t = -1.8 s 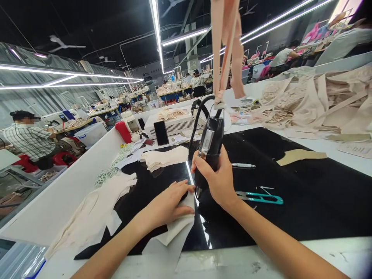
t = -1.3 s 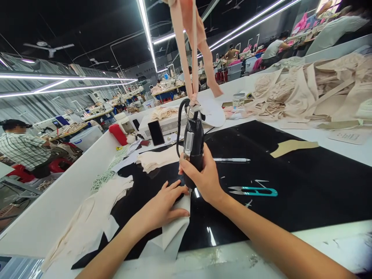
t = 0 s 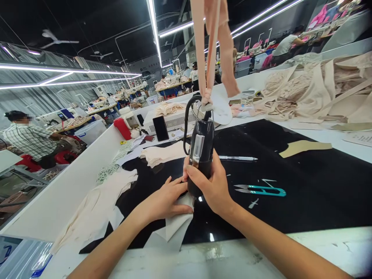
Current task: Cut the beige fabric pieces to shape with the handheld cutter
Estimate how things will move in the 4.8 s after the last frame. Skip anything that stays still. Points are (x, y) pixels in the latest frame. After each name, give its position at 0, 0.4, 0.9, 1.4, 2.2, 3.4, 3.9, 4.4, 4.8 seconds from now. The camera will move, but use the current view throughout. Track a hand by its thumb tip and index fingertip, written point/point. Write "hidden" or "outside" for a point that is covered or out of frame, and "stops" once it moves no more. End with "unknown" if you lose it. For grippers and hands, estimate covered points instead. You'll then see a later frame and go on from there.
black handheld cutter: (202, 151) (200, 156) (202, 152) (199, 146) (216, 157) (215, 155) (190, 144) (192, 146) (196, 146)
beige fabric piece: (176, 222) (177, 223) (177, 224) (183, 218) (181, 214) (188, 215) stops
left hand: (192, 213)/(195, 194) (192, 213)/(197, 192) (192, 214)/(196, 195) (179, 217)/(187, 219) (177, 196)/(186, 194) (180, 205)/(189, 201) (181, 205)/(188, 204) stops
right hand: (184, 165)/(192, 159) (184, 167)/(190, 159) (185, 165)/(192, 161) (178, 168)/(192, 154) (191, 173)/(203, 164) (192, 161)/(206, 147) (172, 154)/(186, 144) (174, 156)/(186, 145) (177, 156)/(191, 145)

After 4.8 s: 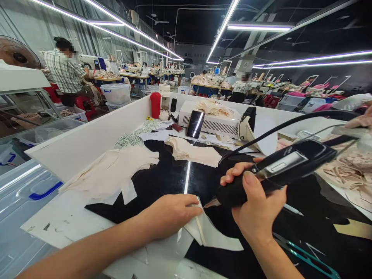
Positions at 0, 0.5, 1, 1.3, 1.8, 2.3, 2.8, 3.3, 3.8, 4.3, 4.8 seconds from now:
black handheld cutter: (274, 170) (275, 176) (293, 181) (287, 183) (282, 185) (296, 191) (353, 225) (351, 226) (321, 207) (303, 197) (296, 190)
beige fabric piece: (198, 227) (197, 228) (201, 235) (200, 234) (199, 235) (199, 234) (189, 210) (187, 208) (189, 207) stops
left hand: (190, 211)/(200, 214) (190, 212)/(199, 215) (203, 225)/(205, 222) (200, 226)/(204, 226) (196, 224)/(204, 228) (197, 225)/(203, 227) (214, 244)/(216, 241) (208, 245)/(214, 240) (207, 245)/(215, 238) (209, 249)/(217, 239) (208, 248)/(216, 236)
right hand: (238, 168)/(256, 163) (237, 172)/(254, 166) (252, 176)/(268, 169) (246, 179)/(261, 172) (244, 181)/(259, 176) (254, 186)/(270, 180) (285, 209)/(304, 201) (286, 211)/(306, 201) (264, 197)/(283, 196) (255, 189)/(273, 184) (254, 185)/(271, 179)

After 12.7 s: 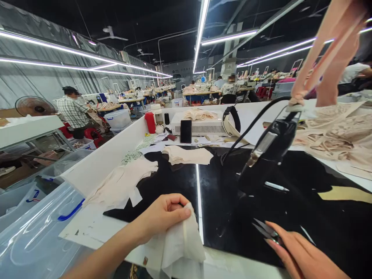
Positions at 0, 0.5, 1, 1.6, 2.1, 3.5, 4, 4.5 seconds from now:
beige fabric piece: (181, 242) (192, 229) (186, 211) (182, 167) (190, 152) (186, 155) stops
beige fabric piece: hidden hidden hidden hidden hidden (134, 182) (130, 182) (174, 197)
left hand: (199, 210)/(189, 214) (207, 204)/(198, 206) (190, 195)/(190, 198) (180, 152)/(178, 163) (178, 147)/(176, 148) (139, 165)/(137, 163) (143, 155)/(143, 156) (168, 176)/(160, 179)

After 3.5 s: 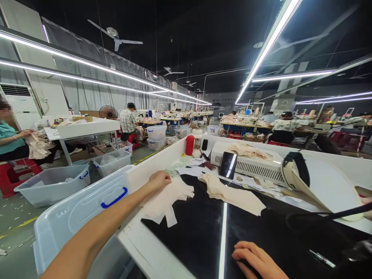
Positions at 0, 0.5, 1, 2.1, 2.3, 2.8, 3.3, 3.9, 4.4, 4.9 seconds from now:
black handheld cutter: (359, 256) (359, 256) (359, 256) (359, 256) (359, 256) (359, 256) (359, 256) (359, 256) outside (339, 235)
beige fabric piece: (164, 196) (165, 195) (218, 236) (203, 245) (201, 236) (217, 243) (215, 242) (214, 242) (218, 246) (216, 249)
left hand: (174, 181)/(171, 177) (184, 173)/(182, 174) (219, 209)/(205, 208) (226, 226)/(210, 230) (215, 215)/(208, 222) (224, 268)/(221, 261) (222, 272)/(227, 263) (223, 275)/(230, 267) outside outside

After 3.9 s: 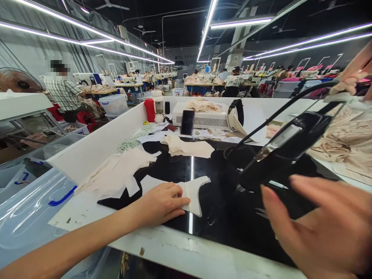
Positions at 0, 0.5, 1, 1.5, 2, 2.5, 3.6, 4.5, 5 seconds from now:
black handheld cutter: (285, 149) (285, 148) (282, 179) (262, 183) (258, 183) (259, 182) (255, 182) (256, 181) (260, 179)
left hand: (183, 211)/(188, 203) (194, 223)/(193, 220) (201, 223)/(194, 230) (204, 223)/(198, 228) (203, 220)/(202, 225) (204, 218)/(204, 219) (199, 227)/(202, 224) stops
right hand: (255, 189)/(279, 186) (250, 158)/(262, 152) (247, 197)/(251, 168) (235, 195)/(240, 171) (232, 196)/(239, 172) (230, 195)/(238, 172) (230, 192)/(240, 171) (230, 193)/(240, 171) (229, 188)/(240, 169)

